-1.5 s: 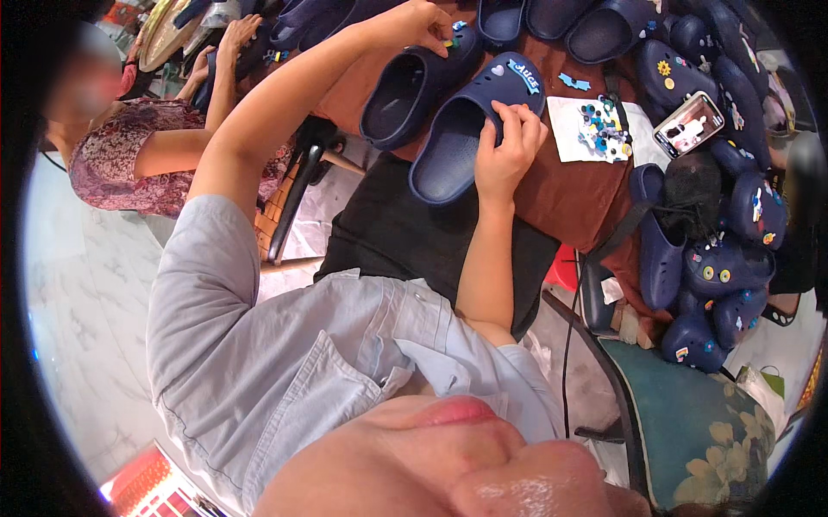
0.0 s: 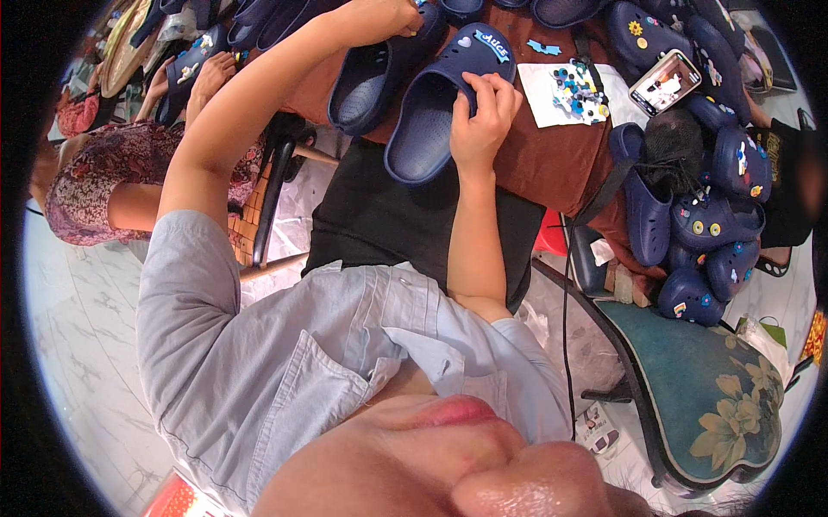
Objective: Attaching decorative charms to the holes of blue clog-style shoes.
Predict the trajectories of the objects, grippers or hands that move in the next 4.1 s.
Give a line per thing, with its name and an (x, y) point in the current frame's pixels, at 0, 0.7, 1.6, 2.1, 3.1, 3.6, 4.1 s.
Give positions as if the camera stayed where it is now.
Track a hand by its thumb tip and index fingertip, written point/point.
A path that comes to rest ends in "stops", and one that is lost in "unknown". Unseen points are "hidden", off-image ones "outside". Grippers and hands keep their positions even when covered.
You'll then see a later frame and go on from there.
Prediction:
left hand: (413, 36)/(398, 30) (407, 60)/(413, 28) (405, 47)/(406, 35) (400, 47)/(409, 36) (399, 46)/(414, 30) (403, 50)/(408, 38) (404, 51)/(410, 38)

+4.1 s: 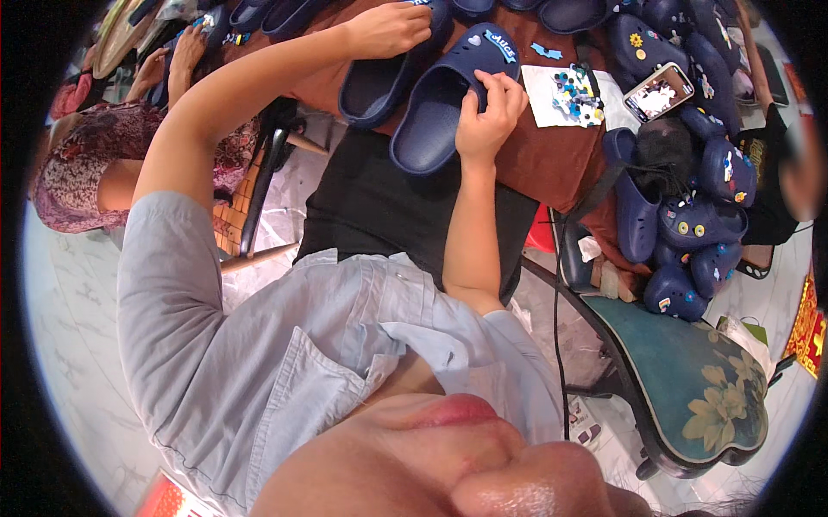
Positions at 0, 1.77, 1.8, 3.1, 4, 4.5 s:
left hand: (410, 44)/(418, 31) (425, 33)/(426, 25) (425, 32)/(427, 24) (417, 50)/(409, 20) (409, 41)/(409, 29) (413, 37)/(417, 24)

